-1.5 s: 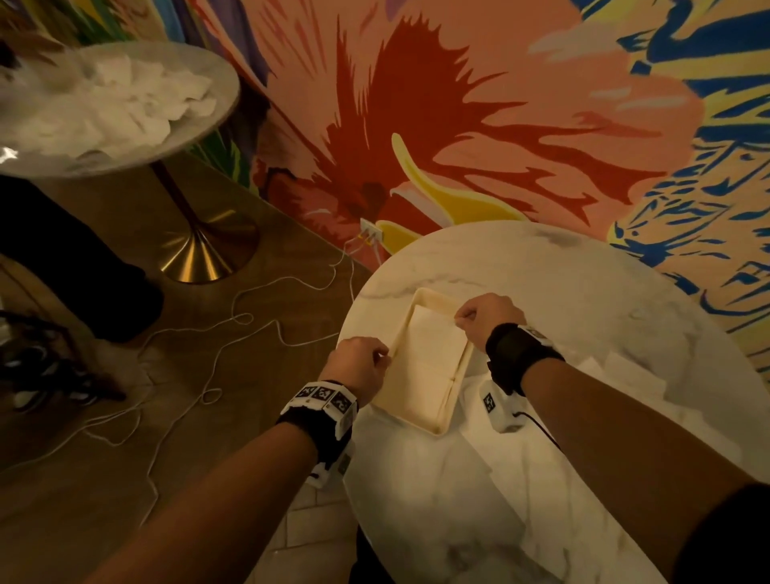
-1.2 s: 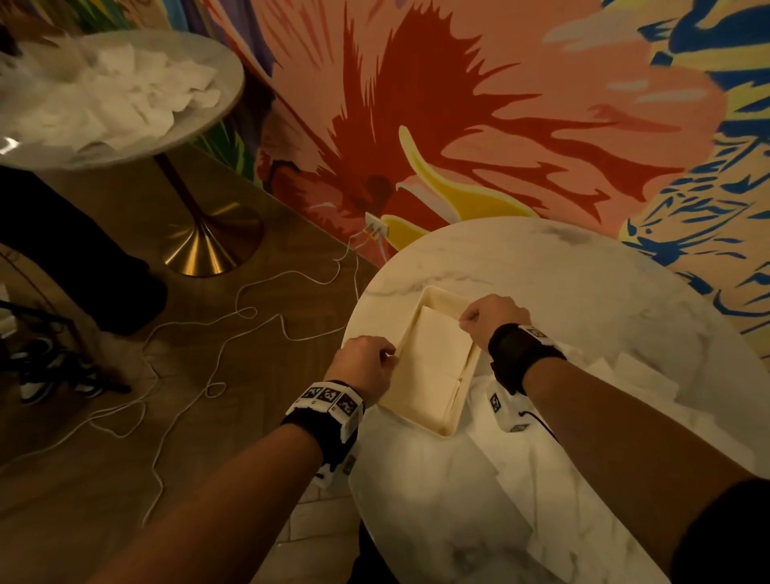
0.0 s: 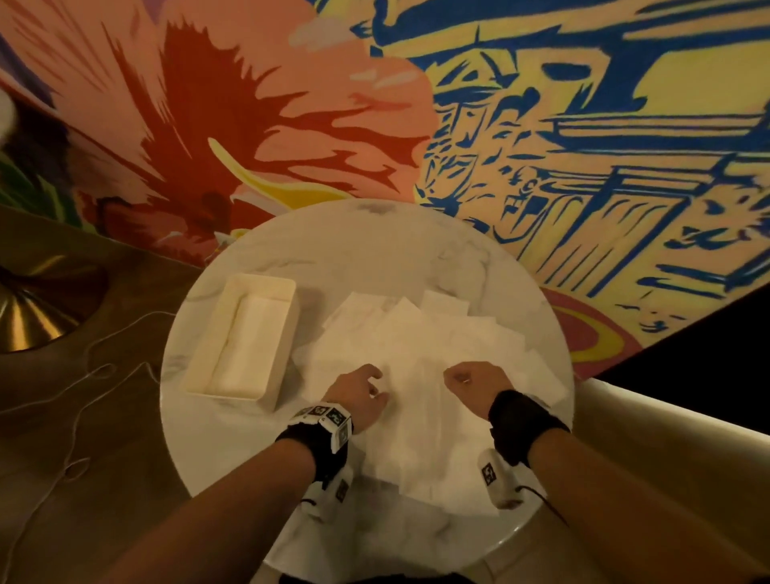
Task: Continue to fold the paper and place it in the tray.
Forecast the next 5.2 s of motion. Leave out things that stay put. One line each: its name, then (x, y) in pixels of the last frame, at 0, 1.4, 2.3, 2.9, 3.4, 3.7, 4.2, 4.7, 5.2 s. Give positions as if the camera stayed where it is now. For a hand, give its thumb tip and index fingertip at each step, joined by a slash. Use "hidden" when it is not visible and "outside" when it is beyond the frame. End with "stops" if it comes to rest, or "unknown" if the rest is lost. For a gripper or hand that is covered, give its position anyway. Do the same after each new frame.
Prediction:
white paper sheet: (413, 415) (356, 343) (352, 337) (331, 327) (283, 330) (244, 326) (240, 365) stops
left hand: (389, 390)/(381, 374) (332, 325)/(338, 322) (342, 336)/(332, 316) (320, 332)/(307, 308) (253, 336)/(251, 317) (192, 358)/(194, 340) (187, 367)/(193, 346) (190, 367)/(191, 340) (311, 345)/(315, 332)
right hand: (445, 378)/(445, 379) (378, 325)/(375, 323) (376, 307)/(378, 302) (366, 336)/(369, 330) (306, 298)/(303, 299) (272, 299)/(272, 300) (255, 346)/(259, 349) (258, 343)/(262, 334) (397, 331)/(396, 341)

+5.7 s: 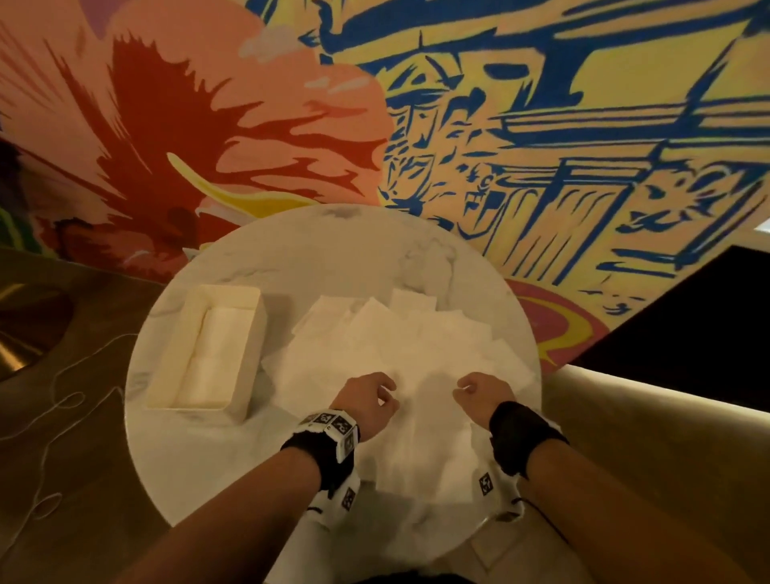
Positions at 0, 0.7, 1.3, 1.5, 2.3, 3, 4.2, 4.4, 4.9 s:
white paper sheet: (423, 427) (432, 393) (388, 362) (364, 354) (311, 331) (288, 305) (287, 316) (289, 305) (279, 321)
left hand: (397, 397)/(395, 387) (413, 374)/(407, 348) (365, 345)/(371, 343) (341, 341)/(345, 339) (301, 331)/(291, 312) (273, 328)/(264, 317) (290, 334)/(279, 334) (309, 352)/(299, 327) (264, 323)/(264, 326)
right hand: (454, 391)/(458, 388) (452, 382)/(461, 370) (402, 345)/(399, 338) (380, 337)/(379, 337) (336, 302)/(333, 292) (310, 321)/(311, 319) (287, 293)/(299, 302) (290, 300)/(295, 306) (289, 297)/(283, 298)

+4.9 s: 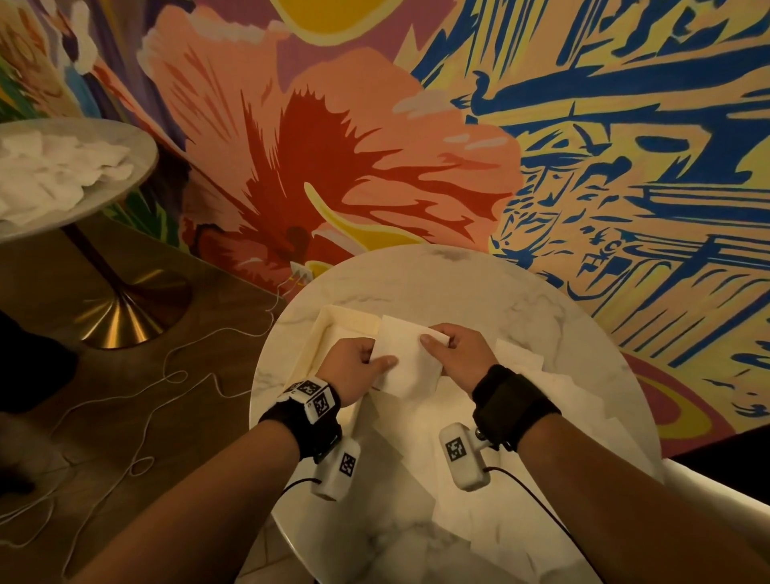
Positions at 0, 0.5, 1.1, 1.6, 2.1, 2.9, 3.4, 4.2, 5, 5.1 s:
white paper sheet: (408, 356) (384, 354) (362, 349) (342, 330) (344, 350) stops
white paper sheet: hidden hidden hidden hidden hidden hidden (511, 500) (521, 456) (472, 409) (466, 405)
left hand: (396, 356)/(395, 359) (366, 348)/(355, 354) (350, 350)/(337, 333) (301, 343)/(300, 334) (303, 346)/(302, 336) (388, 368)/(390, 361) (486, 464)/(479, 452) (489, 416)/(483, 421) (452, 385)/(454, 382) (447, 379)/(449, 379)
right hand: (422, 336)/(418, 336) (397, 330)/(411, 326) (379, 329)/(377, 328) (368, 309)/(366, 310) (361, 329)/(357, 330) (486, 359)/(484, 363) (544, 467)/(544, 457) (548, 462)/(545, 446) (481, 395)/(479, 389) (475, 390)/(473, 389)

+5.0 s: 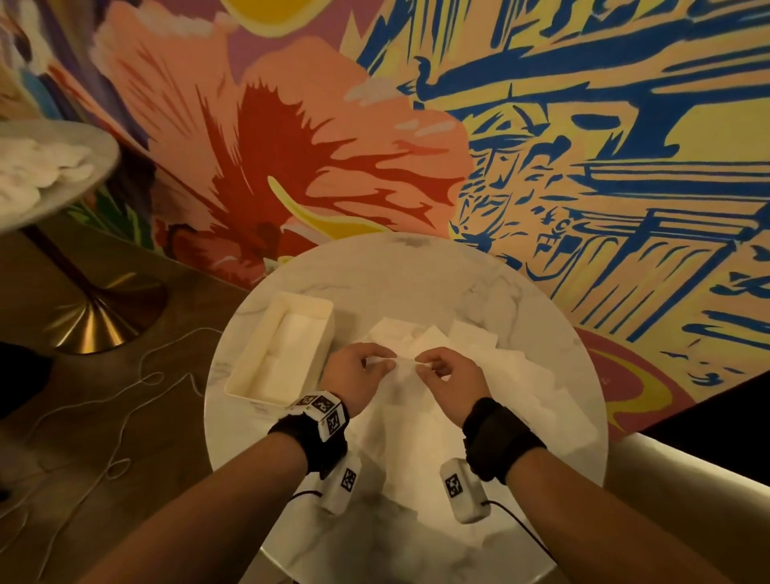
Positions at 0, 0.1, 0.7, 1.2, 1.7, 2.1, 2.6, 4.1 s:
white paper sheet: (405, 379) (399, 376) (356, 364) (295, 346) (268, 362) (273, 380) (279, 374) (279, 374)
left hand: (391, 359)/(394, 357) (386, 354)/(389, 354) (334, 329)/(339, 333) (283, 345)/(271, 348) (232, 364)/(233, 356) (232, 367)/(235, 360) (251, 342)/(247, 325) (447, 373)/(458, 364)
right hand: (420, 368)/(418, 362) (413, 363)/(411, 362) (385, 337)/(381, 337) (314, 318)/(313, 322) (292, 333)/(291, 339) (290, 360)/(293, 366) (302, 318)/(304, 321) (482, 394)/(485, 380)

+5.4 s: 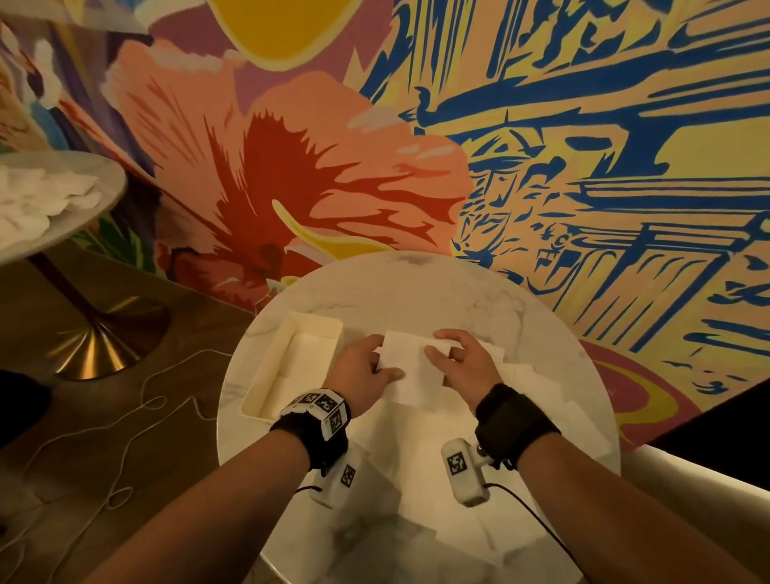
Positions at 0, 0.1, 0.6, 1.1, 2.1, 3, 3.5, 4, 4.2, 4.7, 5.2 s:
white paper sheet: (413, 367) (411, 362) (378, 354) (328, 356) (309, 353) stops
white paper sheet: hidden hidden hidden hidden hidden hidden (432, 452) (438, 448) (436, 436) (413, 400) (405, 368)
left hand: (403, 369)/(398, 347) (400, 365)/(393, 342) (366, 357)/(358, 336) (309, 355)/(304, 334) (254, 379)/(257, 362) (313, 357)/(311, 345) (412, 442)/(399, 419) (413, 438)/(402, 411) (412, 422)/(416, 405) (384, 379)/(393, 379) (406, 360)/(403, 360)
right hand: (426, 349)/(432, 338) (408, 358)/(420, 338) (380, 379)/(385, 361) (345, 328)/(344, 328) (319, 335)/(318, 338) (403, 324)/(398, 318) (490, 431)/(487, 426) (469, 439)/(465, 429) (458, 430)/(461, 406) (434, 385)/(430, 380) (416, 361)/(413, 362)

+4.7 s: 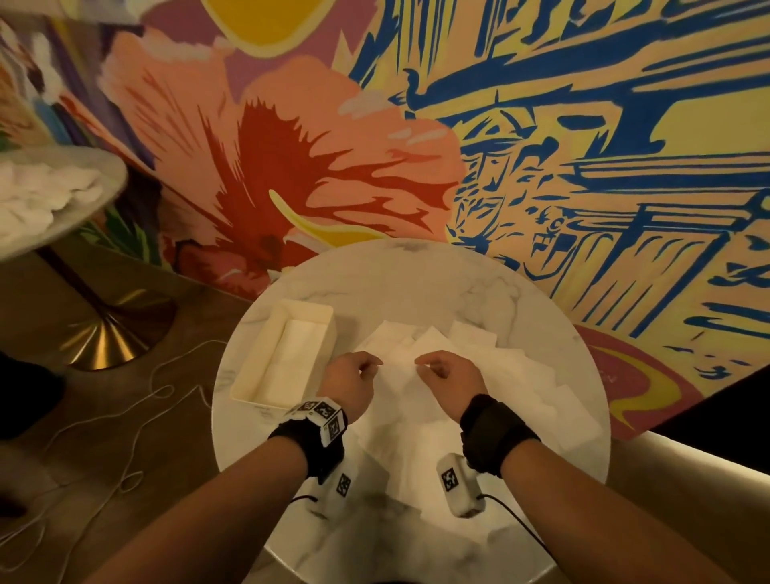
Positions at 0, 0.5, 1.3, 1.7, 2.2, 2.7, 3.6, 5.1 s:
white paper sheet: (398, 383) (388, 351) (388, 334) (359, 345) (305, 347) (293, 324) (300, 342) (300, 342)
left hand: (369, 362)/(379, 363) (388, 343)/(387, 343) (373, 340)/(368, 334) (340, 351)/(336, 343) (285, 347)/(281, 340) (245, 366)/(247, 357) (246, 366)/(245, 355) (406, 437)/(403, 422)
right hand: (419, 368)/(415, 363) (400, 344)/(396, 345) (386, 358)/(396, 338) (389, 332)/(390, 319) (323, 318)/(321, 322) (317, 303)/(310, 309) (313, 308)/(312, 307) (459, 422)/(465, 417)

